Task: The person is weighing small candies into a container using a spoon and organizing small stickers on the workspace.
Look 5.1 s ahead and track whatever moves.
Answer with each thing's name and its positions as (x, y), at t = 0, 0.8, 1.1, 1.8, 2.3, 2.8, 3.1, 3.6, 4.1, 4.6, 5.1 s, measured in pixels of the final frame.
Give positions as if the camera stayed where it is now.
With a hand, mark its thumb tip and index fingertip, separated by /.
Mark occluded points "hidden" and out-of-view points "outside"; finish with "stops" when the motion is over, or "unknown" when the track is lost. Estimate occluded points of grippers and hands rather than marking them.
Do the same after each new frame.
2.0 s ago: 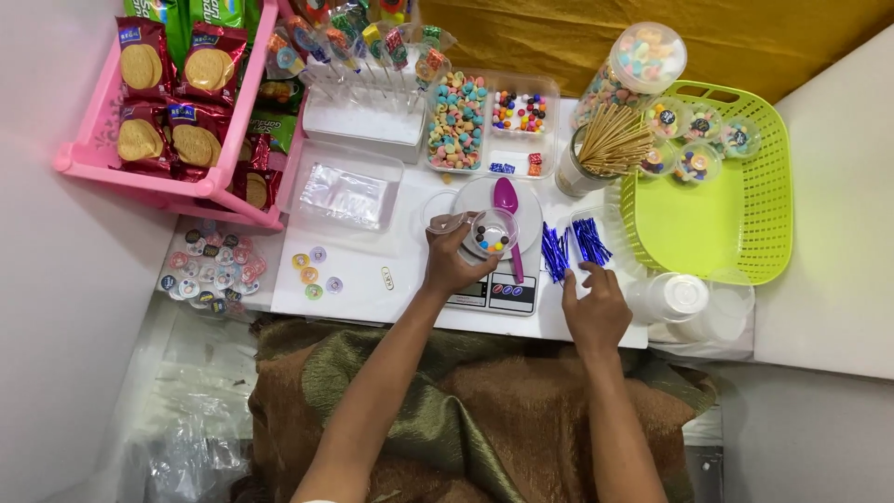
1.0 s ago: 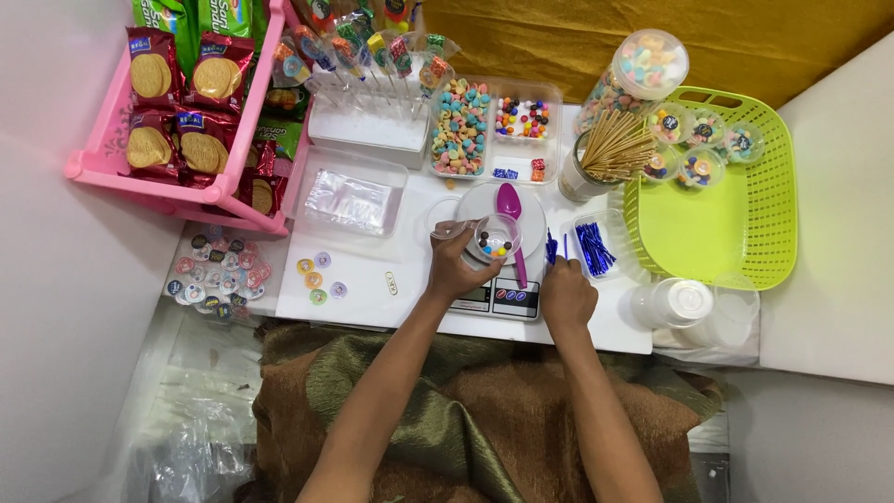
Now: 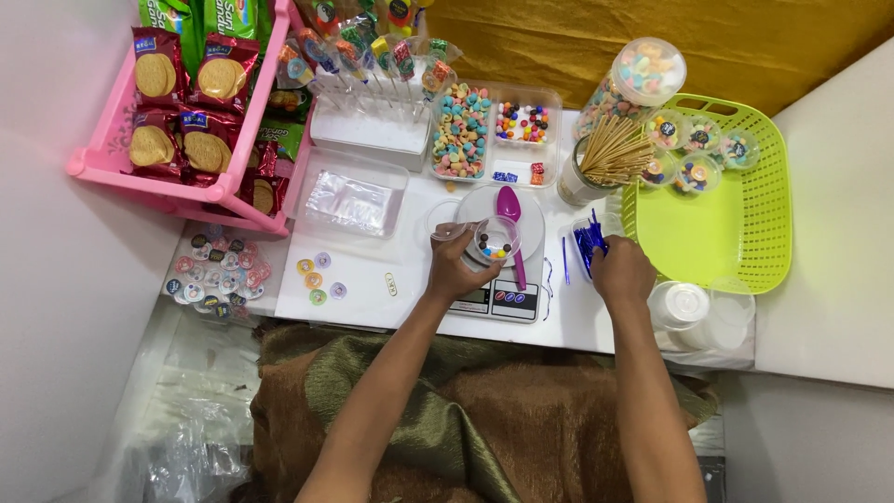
purple plastic spoon: (514, 233) (514, 233) (514, 233) (514, 233) (514, 233) (514, 233) (516, 225) (516, 225) (530, 224) (542, 132) (530, 138)
single blue twist tie: (564, 260) (564, 260) (561, 260) (603, 264) (597, 228) hidden hidden hidden hidden hidden hidden
right hand: (602, 254)/(604, 249) (546, 293)/(573, 273) (559, 280)/(565, 278) (598, 263)/(607, 265) (601, 245)/(608, 237) (580, 244)/(582, 250) (528, 265)/(534, 273) (529, 266)/(530, 271) (556, 250)/(556, 245) (545, 144)/(548, 144) (534, 151)/(537, 156)

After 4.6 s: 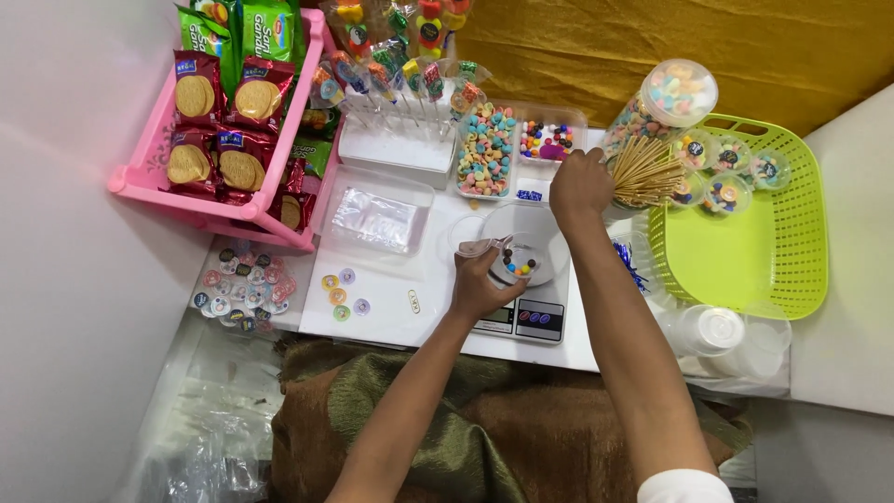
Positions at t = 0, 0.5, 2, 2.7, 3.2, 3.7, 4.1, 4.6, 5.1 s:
purple plastic spoon: (573, 156) (561, 162) (540, 274) (551, 272) (549, 259) (546, 255) (553, 269) (564, 265) (555, 281)
right hand: (575, 167)/(577, 168) (564, 174)/(566, 179) (576, 303)/(562, 304) (587, 283)/(593, 286) (577, 261)/(586, 264) (580, 259)/(587, 264) (585, 301)/(577, 295) (587, 299)/(572, 297) (584, 298)/(569, 317)

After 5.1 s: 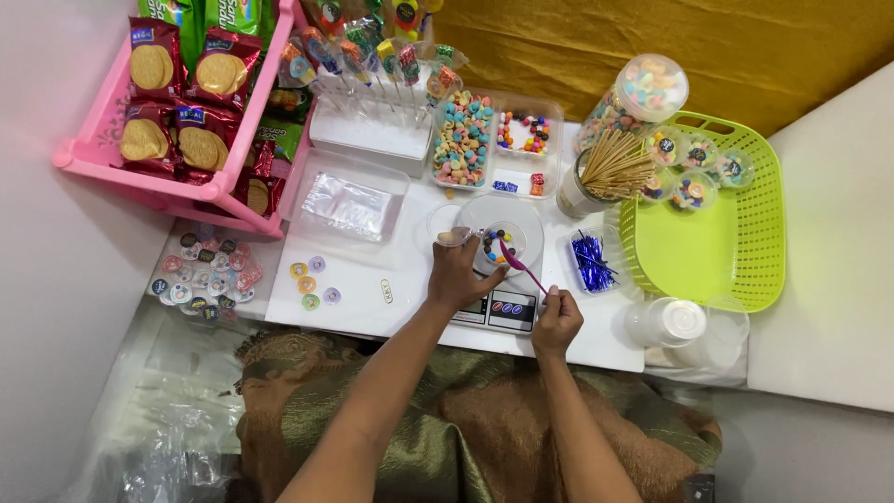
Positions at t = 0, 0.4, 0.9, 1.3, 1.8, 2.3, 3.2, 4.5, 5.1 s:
purple plastic spoon: (527, 271) (528, 272) (524, 242) (544, 174) (550, 142) (548, 153) (536, 152) (518, 262) (522, 262)
right hand: (555, 289)/(541, 307) (557, 291)/(543, 312) (553, 276)/(541, 273) (549, 185)/(556, 188) (551, 148)/(557, 148) (548, 161)/(550, 170) (545, 176)/(546, 174) (547, 292)/(532, 290) (555, 283)/(554, 282)

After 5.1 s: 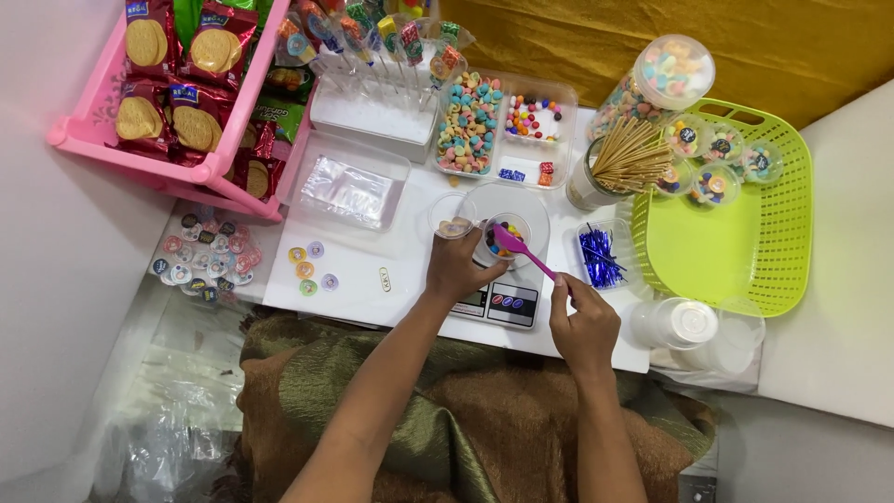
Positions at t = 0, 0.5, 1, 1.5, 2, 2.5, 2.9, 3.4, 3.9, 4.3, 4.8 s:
purple plastic spoon: (528, 254) (566, 189) (551, 138) (537, 135) (539, 134) (545, 176) (548, 249) (539, 255) stops
right hand: (561, 277)/(561, 277) (580, 214)/(582, 209) (558, 149)/(559, 150) (551, 149)/(546, 152) (558, 153)/(547, 157) (570, 205)/(559, 207) (578, 274)/(569, 278) (570, 275)/(568, 270) (563, 272)/(563, 267) stops

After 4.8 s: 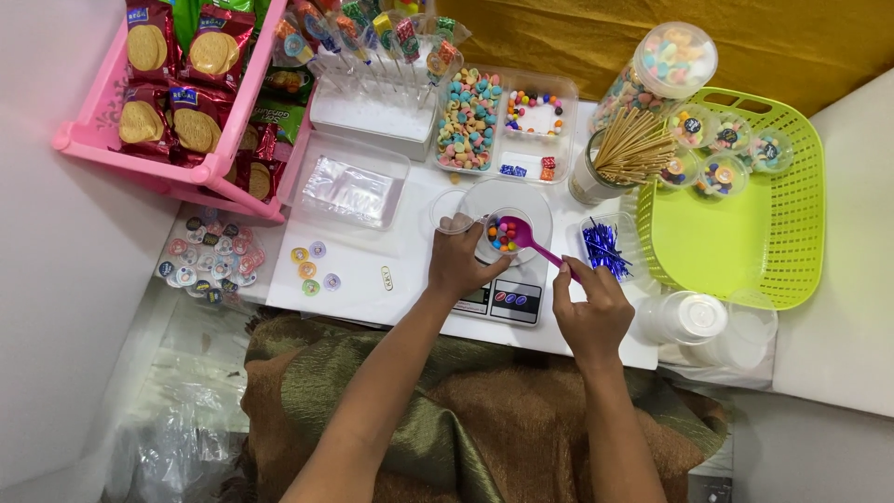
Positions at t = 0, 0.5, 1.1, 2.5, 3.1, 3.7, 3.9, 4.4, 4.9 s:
purple plastic spoon: (541, 250) (541, 247) (532, 255) (538, 254) (547, 240) (528, 264) (529, 260) (531, 265) (520, 197)
right hand: (569, 265)/(568, 260) (569, 264)/(567, 260) (565, 266)/(563, 263) (575, 264)/(574, 264) (573, 257)/(570, 261) (553, 269)/(545, 290) (554, 269)/(545, 293) (556, 270)/(545, 294) (547, 227)/(538, 239)

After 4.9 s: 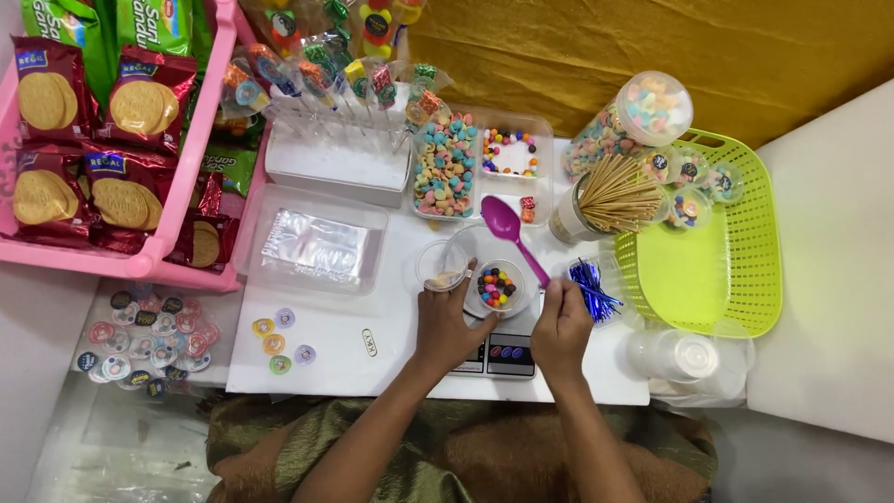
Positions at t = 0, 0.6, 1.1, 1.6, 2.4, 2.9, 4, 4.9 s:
purple plastic spoon: (522, 249) (519, 168) (516, 170) (527, 185) (533, 305) (537, 303) (527, 170) (519, 167)
left hand: (498, 316)/(475, 260) (495, 310)/(478, 275) (494, 309)/(476, 280) (494, 307)/(475, 280) (489, 312)/(470, 273) stops
right hand: (556, 282)/(544, 291) (537, 175)/(533, 184) (536, 184)/(521, 187) (552, 212)/(534, 217) (574, 322)/(568, 316) (580, 323)/(579, 314) (534, 183)/(535, 183) (541, 191)/(526, 187)

